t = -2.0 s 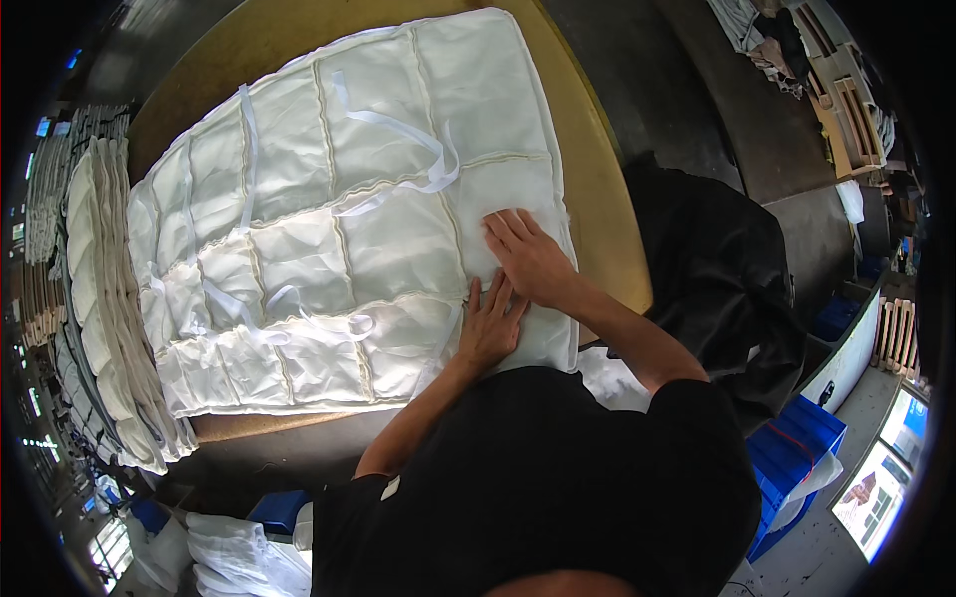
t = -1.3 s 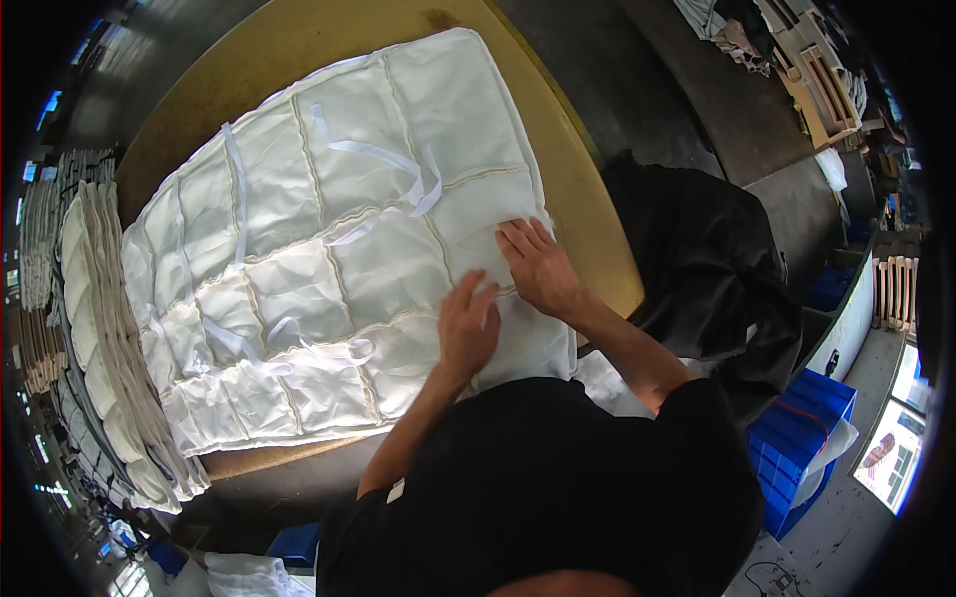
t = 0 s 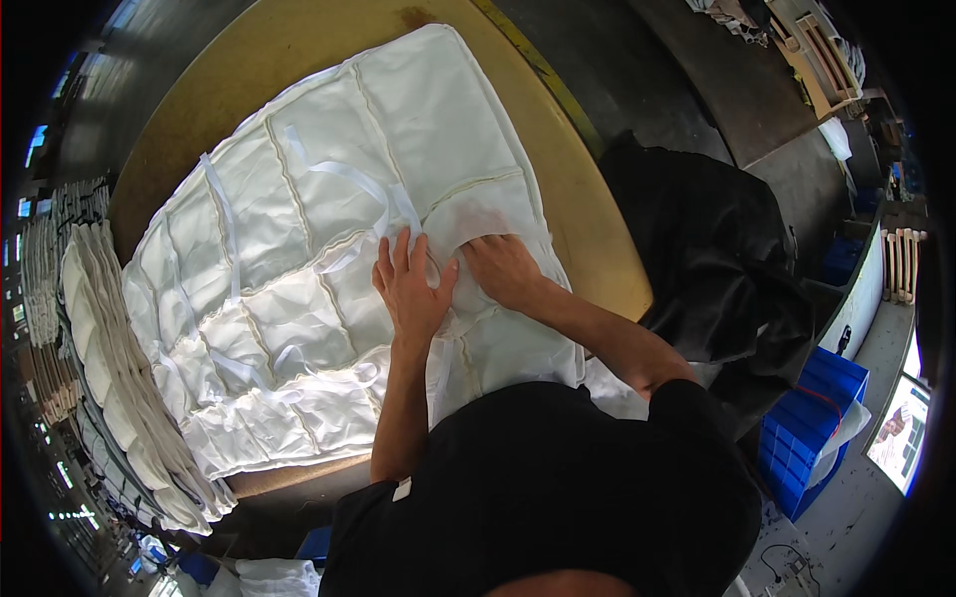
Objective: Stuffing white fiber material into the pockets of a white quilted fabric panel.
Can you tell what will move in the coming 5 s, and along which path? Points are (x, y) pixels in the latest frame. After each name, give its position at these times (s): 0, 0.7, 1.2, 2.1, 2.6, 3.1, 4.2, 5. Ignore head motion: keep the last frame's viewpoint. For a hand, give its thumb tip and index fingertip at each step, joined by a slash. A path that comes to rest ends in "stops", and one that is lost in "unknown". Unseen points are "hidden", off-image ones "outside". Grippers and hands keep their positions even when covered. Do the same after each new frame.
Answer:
left hand: (448, 265)/(423, 238) (438, 228)/(434, 200) (448, 199)/(455, 183) (470, 237)/(477, 203) (457, 233)/(466, 206) (432, 225)/(430, 198) (475, 220)/(474, 188) (478, 277)/(477, 260)
right hand: (474, 264)/(470, 251) (467, 264)/(464, 251) (455, 274)/(458, 266) (466, 244)/(478, 220) (456, 264)/(464, 242) (473, 245)/(491, 209) (489, 293)/(504, 243) (524, 266)/(506, 246)

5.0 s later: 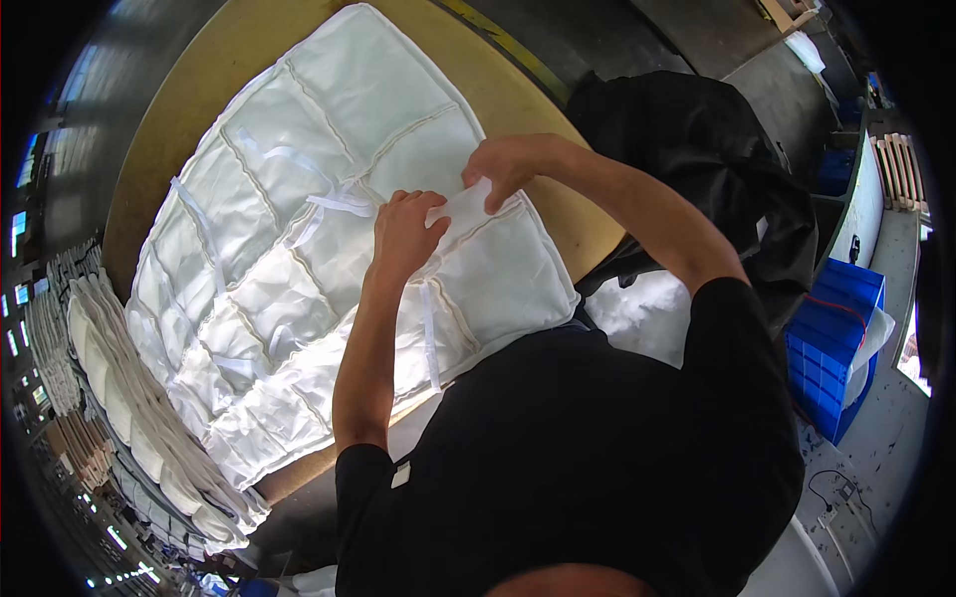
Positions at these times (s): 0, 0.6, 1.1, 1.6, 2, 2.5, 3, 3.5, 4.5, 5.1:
left hand: (441, 219)/(438, 202) (450, 227)/(451, 217) (442, 238)/(439, 242) (445, 228)/(445, 234) (443, 181)/(426, 146) (492, 212)/(475, 172) (456, 249)/(440, 219) (473, 265)/(451, 234) (410, 267)/(410, 249) (421, 177)/(406, 145)
right hand: (486, 198)/(464, 184) (514, 214)/(517, 204) (499, 222)/(510, 214) (477, 170)/(473, 156) (445, 214)/(435, 168) (553, 239)/(572, 196) (455, 237)/(444, 207) (422, 234)/(437, 210) (438, 247)/(440, 208) (455, 201)/(439, 160)

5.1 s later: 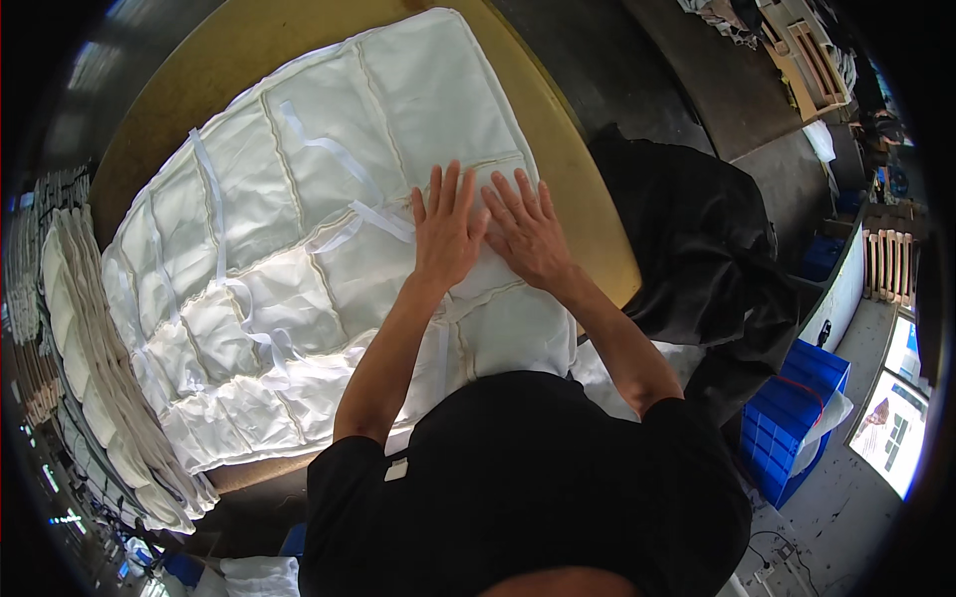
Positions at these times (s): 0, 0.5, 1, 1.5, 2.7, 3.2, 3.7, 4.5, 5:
clump of white fiber stuffing: hidden hidden hidden (607, 369) (665, 413) (530, 328) (528, 320) stops
left hand: (467, 211)/(461, 175) (460, 205)/(454, 165) (452, 191)/(450, 156) (528, 217)/(545, 192) (543, 325)/(554, 307) (420, 314)/(394, 288) (500, 301)/(489, 280) (488, 296)/(483, 271) (493, 302)/(489, 274)
right hand: (491, 242)/(488, 199) (611, 309)/(594, 309) (544, 343)/(569, 322) (617, 371)/(622, 365) (664, 422)/(673, 407) (548, 315)/(542, 277) (535, 320)/(542, 270) (529, 354)/(521, 308) (524, 333)/(542, 268)

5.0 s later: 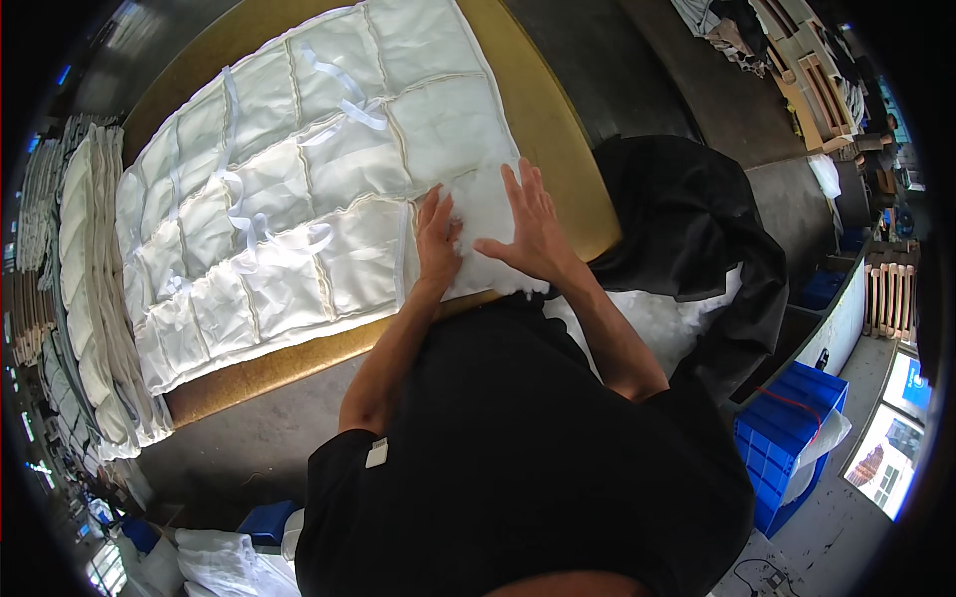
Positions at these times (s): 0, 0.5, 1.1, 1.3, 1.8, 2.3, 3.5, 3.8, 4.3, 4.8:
clump of white fiber stuffing: (485, 236) (479, 238) (474, 238) (482, 239) (471, 255) (479, 253) (474, 241) (472, 249) (477, 252) (470, 264)
left hand: (457, 226)/(454, 196) (454, 224)/(460, 201) (423, 211)/(423, 190) (437, 224)/(442, 198) (433, 206)/(443, 192) (463, 251)/(460, 231) (450, 276)/(449, 244) (457, 288)/(443, 253) (446, 290)/(442, 278) (442, 297)/(439, 282)
right hand: (478, 245)/(498, 178) (477, 257)/(468, 213) (481, 240)/(481, 209) (493, 231)/(489, 207) (473, 266)/(479, 258) (483, 252)/(479, 225) (463, 247)/(455, 215) (458, 260)/(444, 237) (457, 266)/(451, 241) (471, 274)/(460, 249)

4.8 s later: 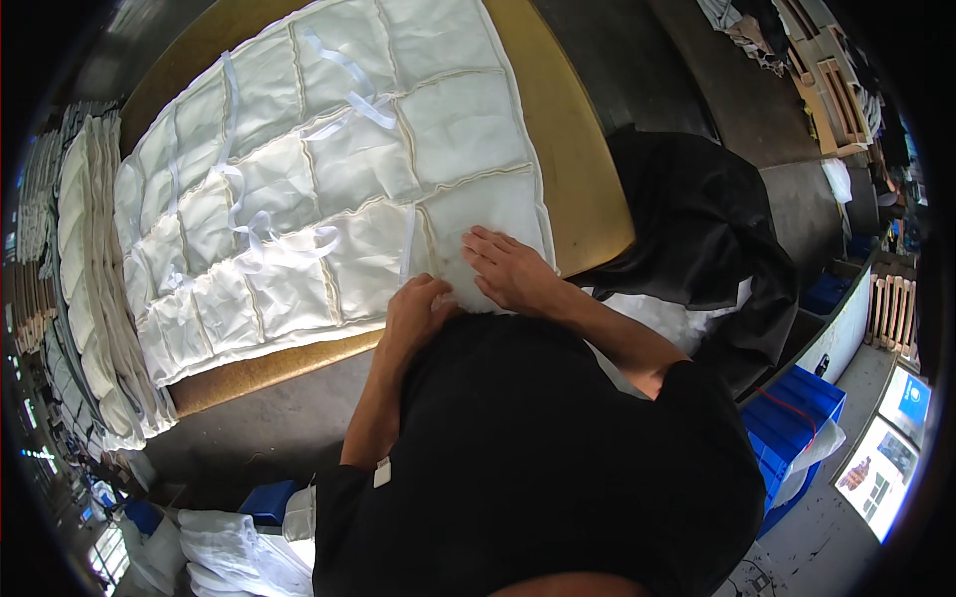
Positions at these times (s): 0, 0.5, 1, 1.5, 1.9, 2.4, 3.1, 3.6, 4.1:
clump of white fiber stuffing: (481, 269) (487, 250) (498, 259) (495, 262) (502, 238) (490, 217) hidden hidden hidden
left hand: (451, 300)/(448, 285) (459, 215)/(461, 179) (474, 246)/(480, 224) (491, 274)/(512, 230) (480, 238)/(504, 210) (470, 226)/(488, 194) (472, 256)/(482, 233) (468, 243)/(478, 225) (471, 263)/(484, 233)
right hand: (481, 278)/(471, 253) (477, 247)/(479, 219) (489, 246)/(503, 226) (505, 259)/(514, 231) (525, 260)/(519, 249) (511, 249)/(508, 243) (519, 253)/(517, 246) (517, 247)/(512, 239) (527, 246)/(519, 229)

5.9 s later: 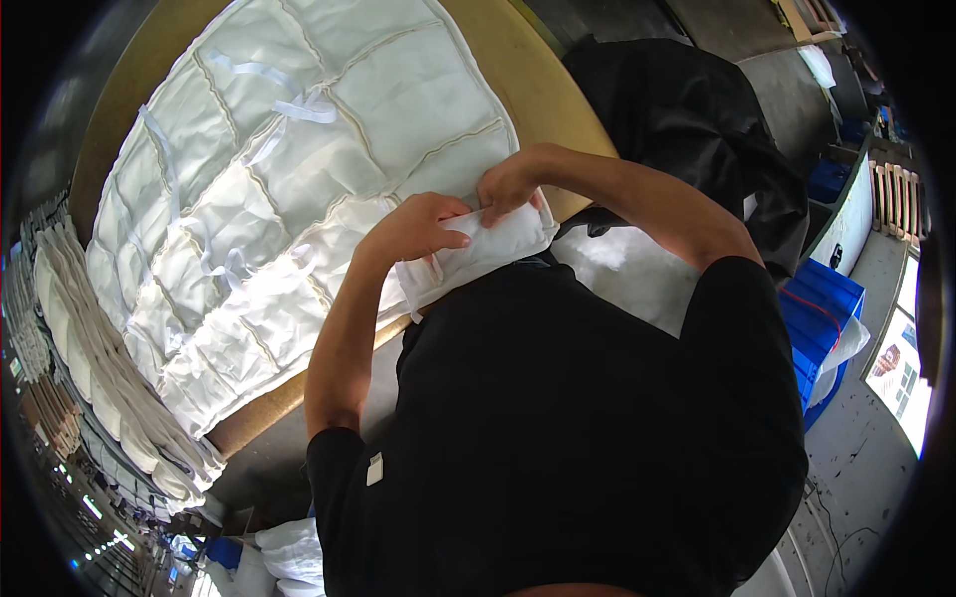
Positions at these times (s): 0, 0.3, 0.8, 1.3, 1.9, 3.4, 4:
left hand: (464, 240)/(456, 230) (462, 263)/(446, 254) (469, 255)/(453, 246) (473, 247)/(454, 239) (471, 238)/(457, 242) (424, 205)/(394, 176) (409, 226)/(389, 201)
right hand: (488, 229)/(506, 226) (486, 225)/(507, 219) (489, 215)/(497, 205) (490, 218)/(490, 203) (512, 238)/(514, 223) (459, 224)/(460, 187) (426, 245)/(423, 206)

